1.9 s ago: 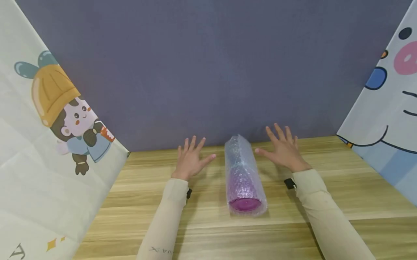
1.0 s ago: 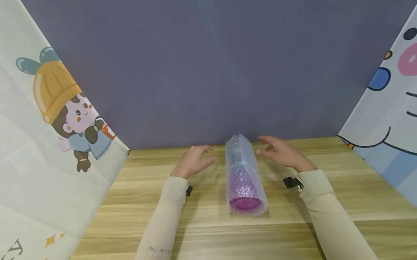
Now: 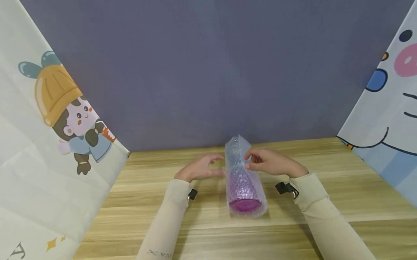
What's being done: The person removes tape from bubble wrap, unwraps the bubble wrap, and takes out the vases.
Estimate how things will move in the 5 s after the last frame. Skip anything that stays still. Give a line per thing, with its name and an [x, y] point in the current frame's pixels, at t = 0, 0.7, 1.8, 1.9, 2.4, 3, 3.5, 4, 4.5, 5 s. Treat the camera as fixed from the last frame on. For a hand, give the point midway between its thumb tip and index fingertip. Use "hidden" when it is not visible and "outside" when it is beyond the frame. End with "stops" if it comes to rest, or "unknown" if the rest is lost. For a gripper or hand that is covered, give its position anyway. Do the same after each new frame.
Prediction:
left hand: [227, 168] [230, 182] [238, 175] [239, 174] [238, 175] [238, 175] [235, 180] [235, 180] [237, 176] [237, 176]
right hand: [247, 165] [244, 175] [245, 173] [245, 172] [248, 170] [250, 168] [246, 173] [246, 174] [249, 170] [248, 170]

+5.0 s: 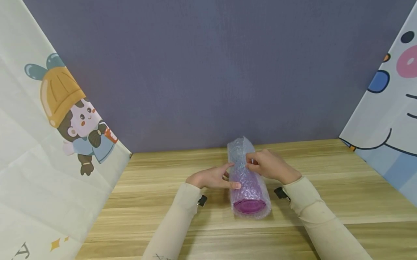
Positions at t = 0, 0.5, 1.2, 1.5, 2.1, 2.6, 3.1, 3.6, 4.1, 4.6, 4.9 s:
right hand: [251, 168] [254, 162] [251, 166] [251, 166] [251, 167] [253, 166] [254, 169] [257, 172] [260, 171] [264, 167] [267, 165]

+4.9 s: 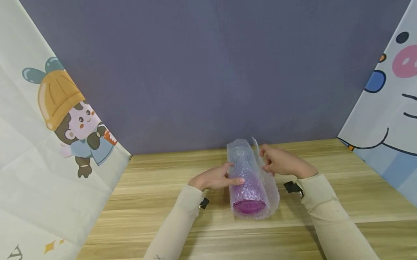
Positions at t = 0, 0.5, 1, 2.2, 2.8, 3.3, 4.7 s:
right hand: [265, 164] [271, 161] [277, 162] [279, 168] [281, 162] [275, 162] [265, 182]

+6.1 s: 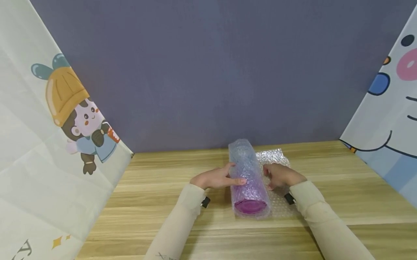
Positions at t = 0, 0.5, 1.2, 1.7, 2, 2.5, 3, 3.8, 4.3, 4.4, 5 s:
clear bubble wrap sheet: [262, 181] [260, 181] [259, 181] [259, 181] [259, 181] [257, 176] [256, 176] [256, 178] [257, 178] [257, 178] [257, 174]
purple and blue glass vase: [248, 183] [246, 184] [245, 184] [244, 184] [243, 184] [241, 179] stops

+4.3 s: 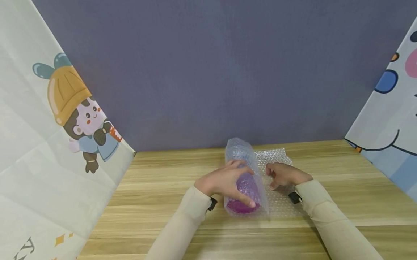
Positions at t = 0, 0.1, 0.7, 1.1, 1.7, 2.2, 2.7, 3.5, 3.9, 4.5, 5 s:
left hand: [257, 191] [257, 190] [257, 187] [255, 184] [251, 179] [249, 178] [247, 176] [246, 174] [240, 174] [236, 174] [233, 173]

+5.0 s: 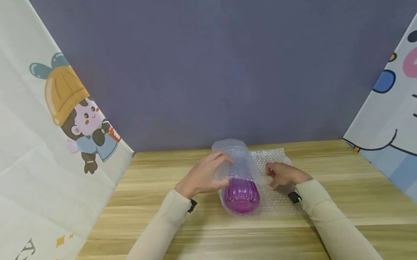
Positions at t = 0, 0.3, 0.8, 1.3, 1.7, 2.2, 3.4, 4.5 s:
clear bubble wrap sheet: [253, 178] [252, 178] [252, 178] [253, 177] [252, 180] [252, 181] [252, 181] [249, 185]
left hand: [233, 173] [231, 171] [233, 169] [233, 168] [230, 169] [226, 167] [222, 160] [214, 157]

